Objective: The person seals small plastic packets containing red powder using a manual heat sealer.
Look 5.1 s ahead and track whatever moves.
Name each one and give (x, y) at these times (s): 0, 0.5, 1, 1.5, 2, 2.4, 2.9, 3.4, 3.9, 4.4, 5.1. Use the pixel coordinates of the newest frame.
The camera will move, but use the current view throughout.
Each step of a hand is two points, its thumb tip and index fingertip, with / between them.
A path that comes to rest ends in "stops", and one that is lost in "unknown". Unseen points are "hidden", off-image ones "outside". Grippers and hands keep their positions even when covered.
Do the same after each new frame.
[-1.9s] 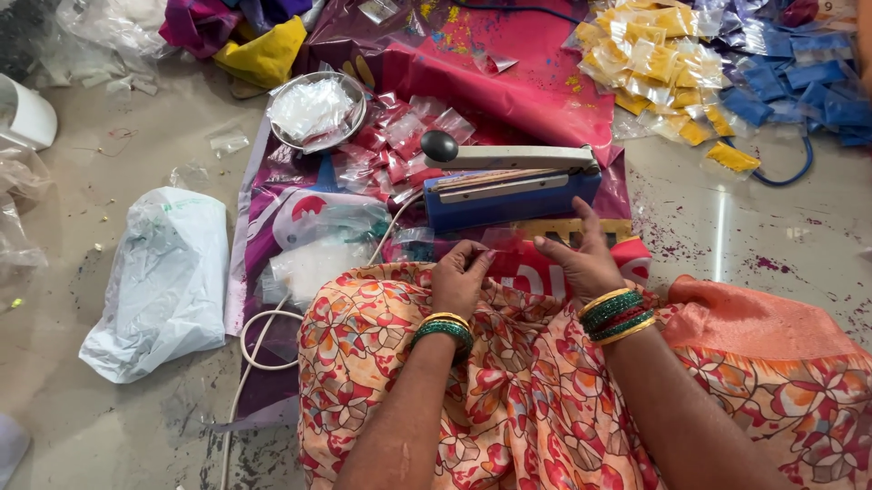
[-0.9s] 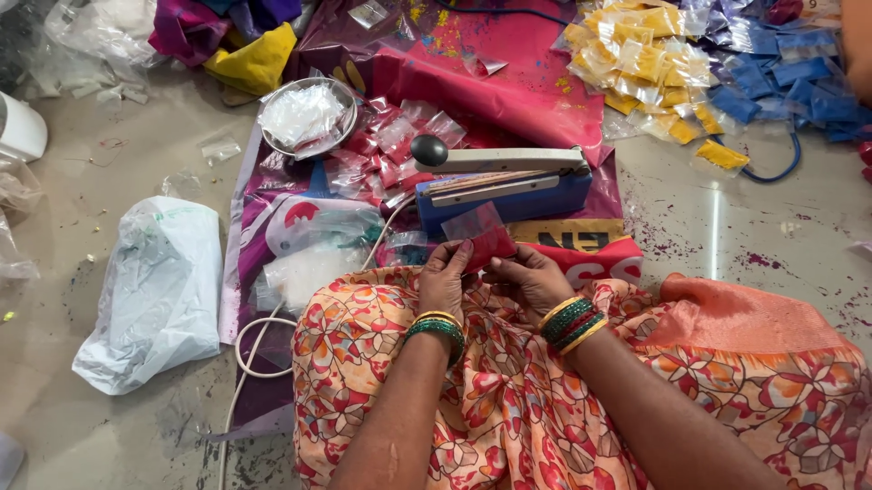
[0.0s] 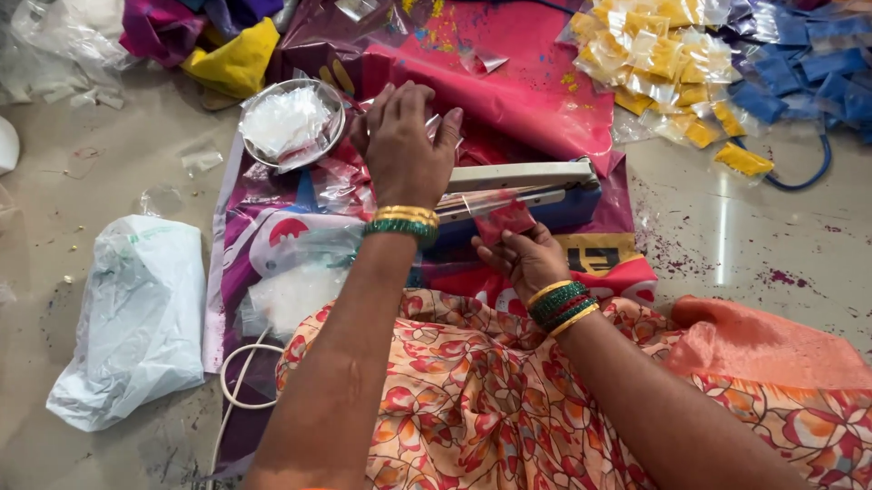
small clear packet of red powder: (500, 216) (505, 209) (506, 207) (503, 208) (501, 210) (503, 215) (472, 254) (485, 287) (483, 281) (477, 268) (330, 188)
left hand: (454, 110)/(426, 93) (453, 133)/(418, 112) (450, 140)/(415, 120) (453, 148)/(417, 132) (452, 142)/(405, 101) (460, 308)/(449, 287) (449, 270)/(446, 256) (473, 283)/(474, 280) (460, 277)/(466, 276) (475, 286)/(472, 277) (389, 225)/(338, 204)
right hand: (507, 231)/(509, 217) (505, 219)/(510, 206) (507, 216)/(514, 206) (544, 203)/(514, 207) (522, 211)/(513, 214) (518, 218)/(518, 217) (496, 259)/(490, 252) (498, 278)/(496, 269) (512, 264)/(505, 263) (492, 287)/(488, 277) (526, 254)/(522, 254)

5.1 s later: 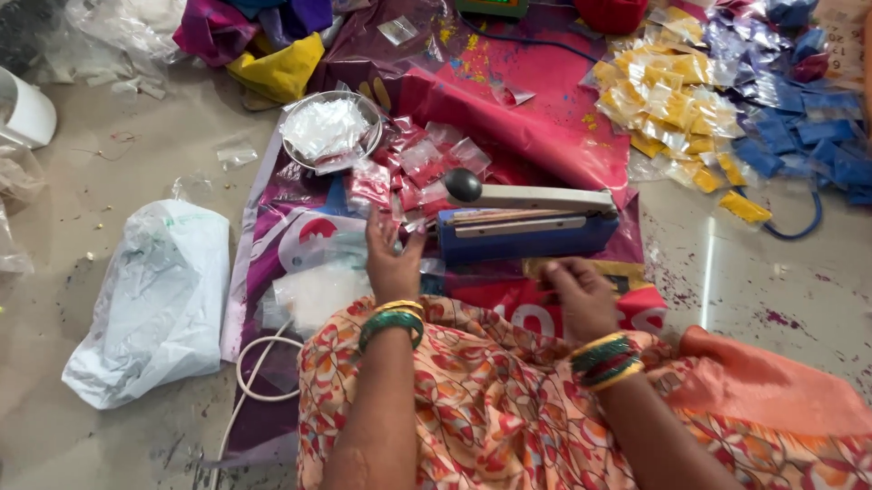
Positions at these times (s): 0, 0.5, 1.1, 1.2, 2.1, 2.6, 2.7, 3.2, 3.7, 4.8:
small clear packet of red powder: (512, 95) (512, 95) (541, 88) (548, 89) (545, 321) (501, 270) (503, 271) (490, 256) (508, 231) (524, 221)
left hand: (422, 227)/(376, 202) (440, 238)/(417, 226) (436, 241)/(435, 239) (437, 243)/(439, 248) (530, 321)/(536, 303) (500, 271)/(499, 265) (501, 271)/(501, 265) (443, 234)/(426, 222) (513, 151)/(480, 120) (483, 174)/(445, 151)
right hand: (553, 266)/(547, 266) (565, 118)/(552, 100) (563, 86)/(556, 85) (585, 94)/(579, 88) (576, 316)/(558, 306) (520, 299)/(516, 280) (519, 291)/(514, 279) (507, 267)/(505, 264) (518, 234)/(513, 233) (578, 218)/(539, 223)

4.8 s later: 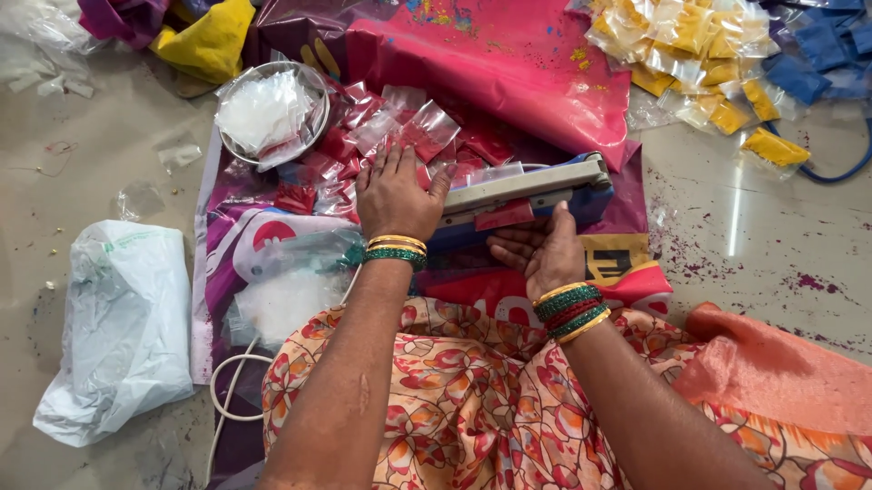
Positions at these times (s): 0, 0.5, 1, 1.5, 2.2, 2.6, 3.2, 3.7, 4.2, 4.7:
small clear packet of red powder: (503, 212) (503, 216) (496, 219) (499, 226) (489, 295) (495, 294) (446, 284) hidden hidden hidden
left hand: (448, 167)/(405, 143) (457, 171)/(408, 153) (390, 212)/(346, 175) (461, 292)/(465, 286) (478, 296)/(480, 294) (472, 293)/(473, 292) (442, 296)/(437, 294) (415, 279)/(391, 259) (522, 380)/(490, 369) (510, 364)/(511, 334)
right hand: (563, 203)/(521, 210) (567, 214)/(520, 220) (523, 211)/(509, 220) (521, 224)/(514, 222) (505, 298)/(504, 286) (518, 289)/(518, 283) (520, 283)/(511, 286) (512, 285)/(504, 289) (499, 295)/(495, 296) (459, 345)/(457, 329)

